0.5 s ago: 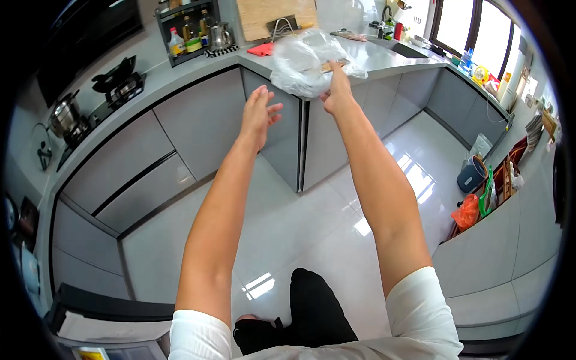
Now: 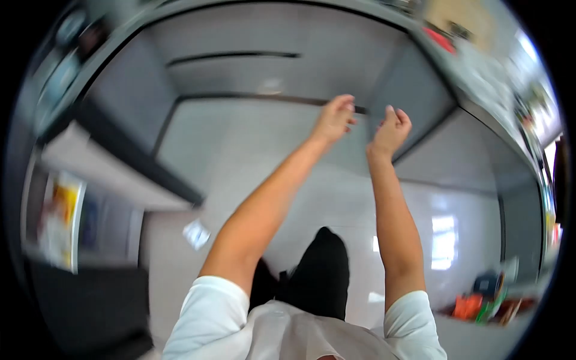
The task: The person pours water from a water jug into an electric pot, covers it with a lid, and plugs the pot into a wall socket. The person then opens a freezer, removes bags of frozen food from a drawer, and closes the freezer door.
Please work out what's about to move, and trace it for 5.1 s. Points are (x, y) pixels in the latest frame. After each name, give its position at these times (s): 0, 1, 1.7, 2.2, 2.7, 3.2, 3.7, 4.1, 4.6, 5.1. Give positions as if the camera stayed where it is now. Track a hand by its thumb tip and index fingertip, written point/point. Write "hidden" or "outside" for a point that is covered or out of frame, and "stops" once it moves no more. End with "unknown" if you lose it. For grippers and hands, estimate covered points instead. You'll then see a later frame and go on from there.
small white and blue packet: (196, 234) (188, 238) (66, 213) (49, 208) (49, 208) (49, 208) (49, 208) hidden hidden hidden
white freezer drawer: (59, 220) (59, 220) (58, 226) (56, 226) (47, 218) (47, 218) (47, 218) hidden hidden hidden
dark gray freezer door with white lining: (117, 166) (117, 166) (117, 166) (117, 166) (117, 166) (103, 157) (100, 180) (83, 211) (95, 219) (95, 219)
left hand: (353, 105)/(354, 98) (162, 257)/(162, 252) (79, 268)/(70, 261) (89, 272)/(72, 262) (74, 250)/(62, 242) (85, 232)/(71, 219) (78, 257)/(56, 258) (45, 274)/(30, 263) (41, 281)/(31, 259) (359, 18)/outside
right hand: (391, 108)/(397, 111) (196, 236)/(201, 230) (72, 218)/(70, 204) (93, 225)/(74, 214) (80, 216)/(66, 211) (71, 173)/(65, 150) (77, 160)/(78, 178) (21, 219)/(30, 220) unknown

